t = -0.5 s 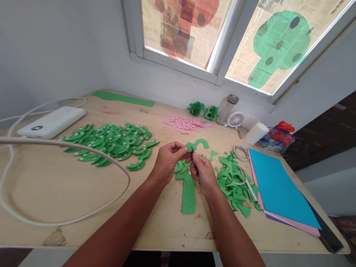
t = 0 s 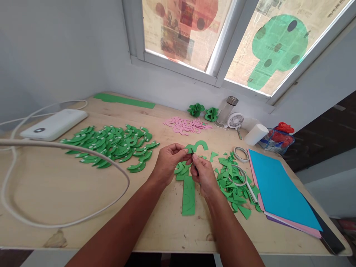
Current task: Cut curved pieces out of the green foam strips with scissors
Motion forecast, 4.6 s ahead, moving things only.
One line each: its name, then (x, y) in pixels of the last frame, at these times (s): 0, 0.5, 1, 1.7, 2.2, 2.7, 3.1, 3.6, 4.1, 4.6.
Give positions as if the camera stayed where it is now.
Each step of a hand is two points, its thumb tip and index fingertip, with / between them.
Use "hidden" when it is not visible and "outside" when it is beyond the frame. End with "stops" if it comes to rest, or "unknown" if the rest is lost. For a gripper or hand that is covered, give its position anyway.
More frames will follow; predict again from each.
small dark scissors: (194, 165) (195, 165) (194, 165) (193, 163) (197, 155) (207, 155) (205, 155) (193, 161) (191, 165) (191, 164)
wavy green foam strip: (195, 147) (195, 147) (195, 149) (194, 151) (191, 143) (202, 152) (199, 152) (188, 140) (190, 142) (191, 143)
left hand: (192, 151)/(187, 153) (192, 151)/(187, 153) (192, 151)/(186, 153) (190, 150)/(185, 153) (186, 147)/(182, 149) (198, 156)/(195, 157) (196, 158)/(193, 160) (189, 149)/(184, 149) (189, 150)/(186, 152) (190, 151)/(188, 152)
right hand: (193, 154)/(188, 165) (193, 154)/(189, 165) (194, 155)/(189, 166) (191, 156)/(188, 168) (191, 156)/(190, 163) (197, 155)/(198, 161) (196, 156)/(198, 161) (195, 154)/(187, 162) (192, 155)/(185, 166) (192, 154)/(186, 166)

